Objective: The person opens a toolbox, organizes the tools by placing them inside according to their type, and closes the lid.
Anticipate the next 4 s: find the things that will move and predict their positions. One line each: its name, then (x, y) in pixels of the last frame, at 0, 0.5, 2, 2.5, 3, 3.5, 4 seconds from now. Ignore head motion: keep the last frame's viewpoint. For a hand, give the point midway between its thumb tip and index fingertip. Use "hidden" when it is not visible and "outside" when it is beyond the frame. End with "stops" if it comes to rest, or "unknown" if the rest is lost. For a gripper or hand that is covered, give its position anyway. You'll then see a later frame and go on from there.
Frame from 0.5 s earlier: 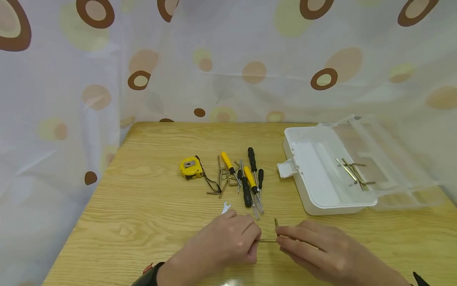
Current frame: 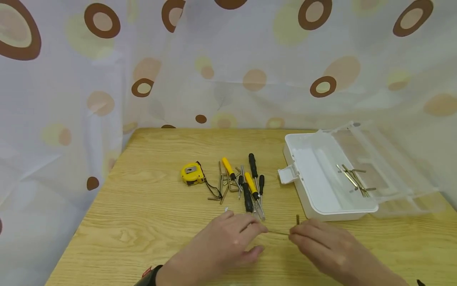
brass hex key: (284, 234) (358, 169) (354, 176) (351, 177) hidden hidden hidden
brass hex key: (215, 199) (215, 199) (213, 212) (220, 209) (262, 227) (275, 229) (287, 216)
left hand: (265, 232) (223, 210) (214, 222) (219, 222) (251, 232) (263, 238) (263, 226)
right hand: (300, 238) (368, 181) (366, 185) (354, 185) (288, 235) (281, 228) (301, 211)

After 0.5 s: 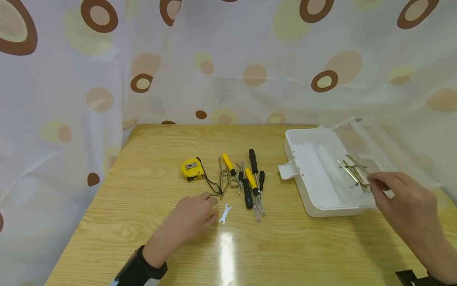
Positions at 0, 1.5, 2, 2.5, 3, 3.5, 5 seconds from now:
brass hex key: (358, 165) (355, 172) (352, 173) hidden hidden hidden hidden
brass hex key: (215, 195) (213, 209) (220, 206) (261, 224) (275, 225) (287, 212) (362, 169)
left hand: (223, 207) (214, 219) (219, 218) (250, 229) (262, 234) (263, 223) (219, 200)
right hand: (369, 177) (367, 182) (354, 182) (287, 232) (280, 224) (300, 208) (366, 175)

